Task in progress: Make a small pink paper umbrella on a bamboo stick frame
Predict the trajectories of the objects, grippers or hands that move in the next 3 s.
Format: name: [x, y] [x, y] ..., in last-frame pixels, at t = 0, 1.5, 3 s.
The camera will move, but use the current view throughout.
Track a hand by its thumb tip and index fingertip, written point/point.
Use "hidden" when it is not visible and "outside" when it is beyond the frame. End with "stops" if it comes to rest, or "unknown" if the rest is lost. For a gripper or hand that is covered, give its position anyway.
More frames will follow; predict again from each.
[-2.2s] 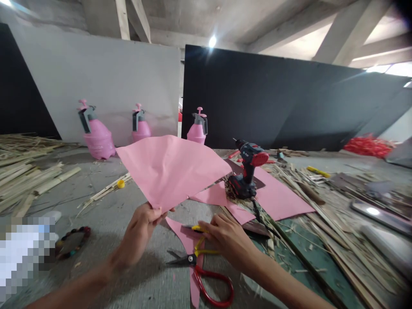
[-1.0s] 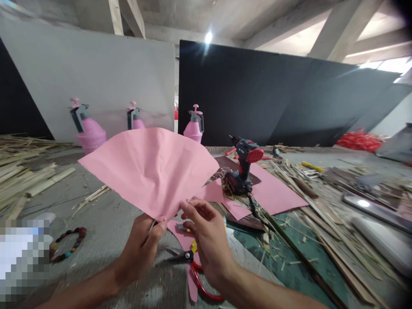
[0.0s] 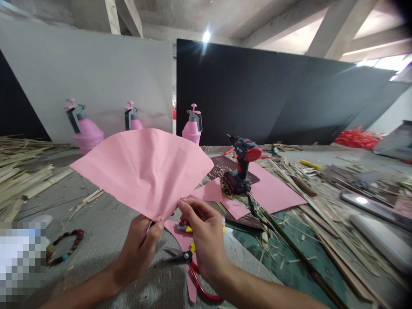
left hand: [159, 217]/[155, 234] [161, 220]/[166, 232] unknown
right hand: [179, 200]/[179, 203] [177, 206]/[175, 210] [205, 269]/[195, 255]

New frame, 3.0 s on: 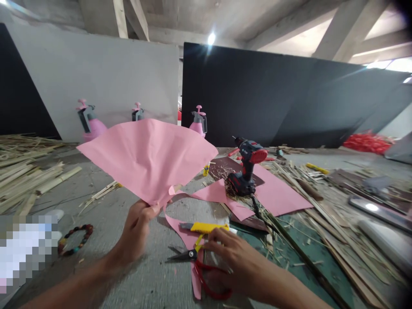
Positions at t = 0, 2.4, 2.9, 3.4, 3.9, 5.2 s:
fan-shaped pink paper: hidden [147, 146] [151, 148] [155, 149] [162, 152] [166, 155]
red and yellow scissors: [200, 264] [217, 234] [218, 234] [218, 232] [220, 233] hidden
right hand: [209, 268]/[200, 254] [216, 234]/[215, 259] [215, 230]/[220, 258] [214, 233]/[216, 256] [215, 232]/[219, 252] unknown

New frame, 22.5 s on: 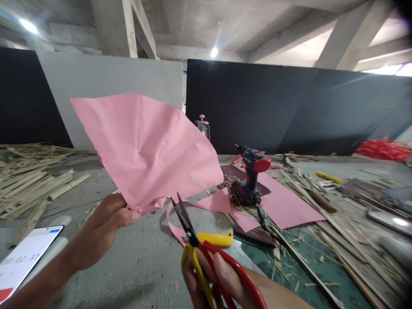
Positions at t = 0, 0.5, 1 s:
left hand: [138, 210]/[144, 215] [142, 210]/[150, 219] [144, 211]/[156, 212]
right hand: [192, 284]/[182, 270] [202, 248]/[204, 294] [204, 238]/[203, 275]

